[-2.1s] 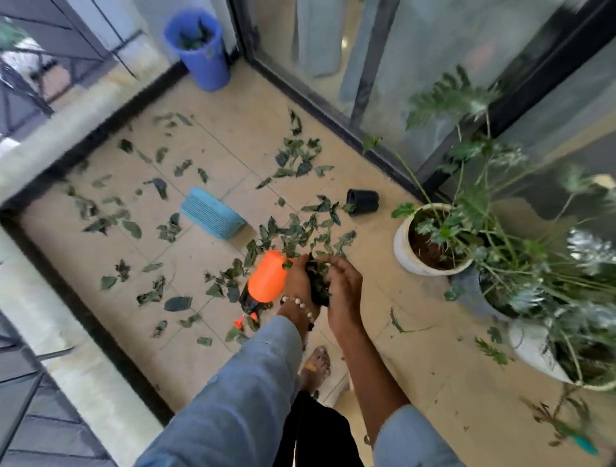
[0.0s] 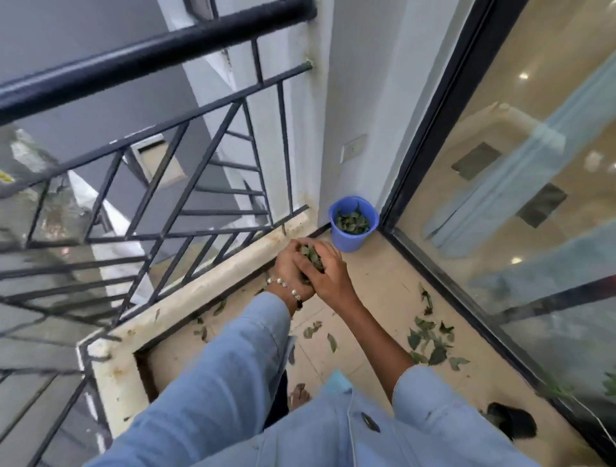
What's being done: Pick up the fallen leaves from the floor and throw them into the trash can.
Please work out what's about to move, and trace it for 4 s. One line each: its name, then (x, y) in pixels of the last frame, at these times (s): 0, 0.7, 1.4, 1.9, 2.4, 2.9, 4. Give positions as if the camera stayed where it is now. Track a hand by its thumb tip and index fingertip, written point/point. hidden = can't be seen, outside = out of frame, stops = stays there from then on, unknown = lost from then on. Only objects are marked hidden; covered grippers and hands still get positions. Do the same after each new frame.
first handful of green leaves: (310, 258) (360, 168) (359, 204) hidden hidden hidden hidden
left hand: (303, 235)/(323, 240) (353, 165)/(360, 170) (354, 186)/(362, 198) (358, 188)/(358, 194) (391, 180)/(392, 184) (426, 280)/(435, 287) outside
right hand: (298, 245)/(298, 235) (358, 158)/(357, 155) (369, 193)/(370, 207) (374, 202)/(370, 206) (410, 204)/(406, 207) (414, 335)/(405, 339) outside

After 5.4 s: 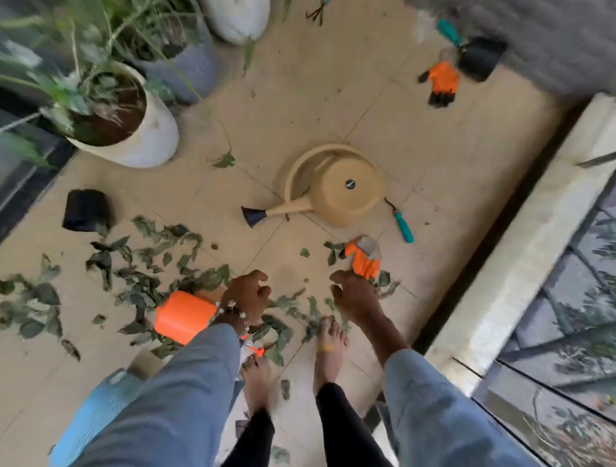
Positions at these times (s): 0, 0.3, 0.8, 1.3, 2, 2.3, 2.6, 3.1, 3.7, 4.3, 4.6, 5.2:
second handful of green leaves: hidden hidden hidden hidden hidden hidden hidden hidden hidden (374, 294) (374, 291) (340, 305)
left hand: (265, 286)/(264, 279) (259, 267)/(258, 264) (261, 255)/(266, 257) (265, 264)/(272, 264) (270, 272)/(276, 273) (266, 272)/(276, 277) (284, 277)/(294, 284) (284, 266)/(289, 277) (327, 277)/(330, 288) (334, 275)/(338, 289) (335, 278)/(339, 292) (338, 290)/(345, 301)
right hand: (332, 283)/(329, 275) (290, 245)/(290, 233) (286, 243)/(279, 239) (288, 248)/(281, 238) (294, 259)/(290, 247) (294, 267)/(288, 265) (295, 293)/(289, 294) (332, 261)/(326, 254) (325, 296)/(322, 296) (395, 285)/(394, 282) (379, 299)/(384, 289) (337, 309)/(337, 306)

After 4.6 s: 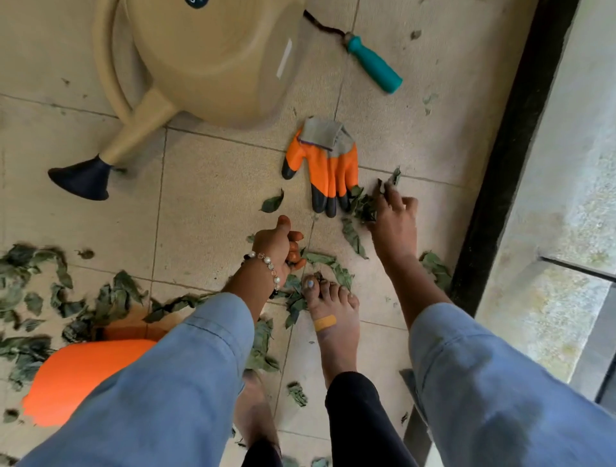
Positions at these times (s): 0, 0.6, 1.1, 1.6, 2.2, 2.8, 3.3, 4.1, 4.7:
second handful of green leaves: (366, 206) (302, 269) (223, 291) (188, 322) (224, 329) (272, 299) (300, 291) (271, 316) (215, 340)
left hand: (286, 218)/(300, 240) (294, 239)/(314, 253) (223, 268)/(219, 284) (192, 280)/(187, 305) (228, 279)/(243, 289) (271, 272)/(273, 290) (300, 260)/(307, 278) (256, 286)/(283, 292) (207, 305)/(215, 328)
right hand: (379, 216)/(382, 196) (301, 277)/(299, 273) (277, 232)/(275, 213) (260, 254)/(255, 248) (223, 312)/(218, 296) (343, 244)/(342, 234) (412, 263)/(423, 252) (265, 323)/(263, 306) (298, 284)/(305, 259)

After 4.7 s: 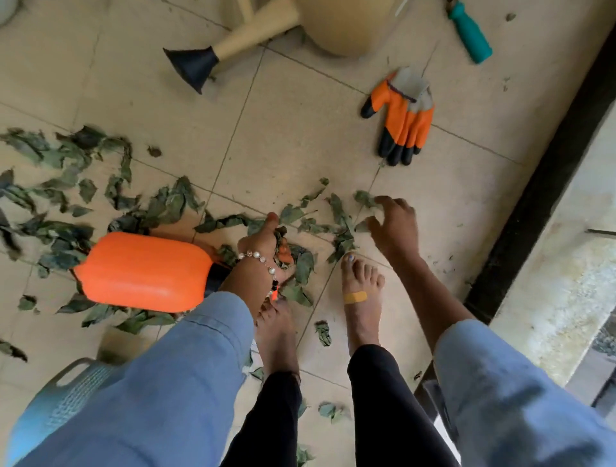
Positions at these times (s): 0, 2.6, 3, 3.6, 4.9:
second handful of green leaves: (282, 246) hidden (329, 307) (296, 281) (216, 277)

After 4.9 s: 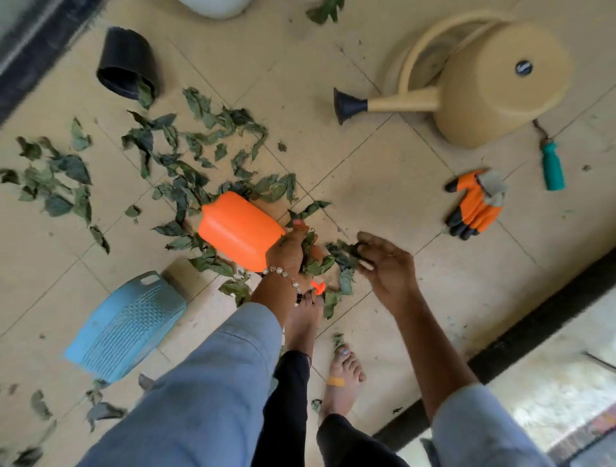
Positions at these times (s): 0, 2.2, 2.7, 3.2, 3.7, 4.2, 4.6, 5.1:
second handful of green leaves: (316, 258) outside outside outside hidden hidden hidden hidden

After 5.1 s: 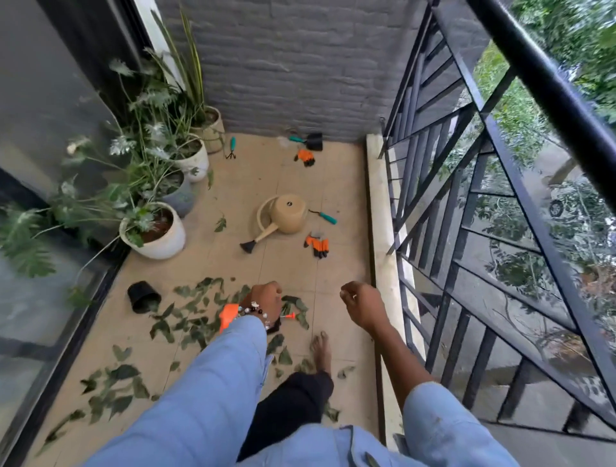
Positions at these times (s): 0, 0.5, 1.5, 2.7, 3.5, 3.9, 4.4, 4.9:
left hand: (275, 296)/(279, 291) (300, 200)/(299, 198) (262, 218)/(249, 223) (202, 272)/(199, 276) (211, 288)/(218, 288) (208, 299)/(209, 291) (203, 300)/(209, 289) (203, 308)/(209, 296)
right hand: (343, 292)/(342, 295) (357, 187)/(356, 190) (266, 167)/(266, 173) (196, 241)/(200, 244) (218, 278)/(218, 282) (209, 279)/(206, 285) (212, 285)/(212, 289) (206, 288)/(196, 286)

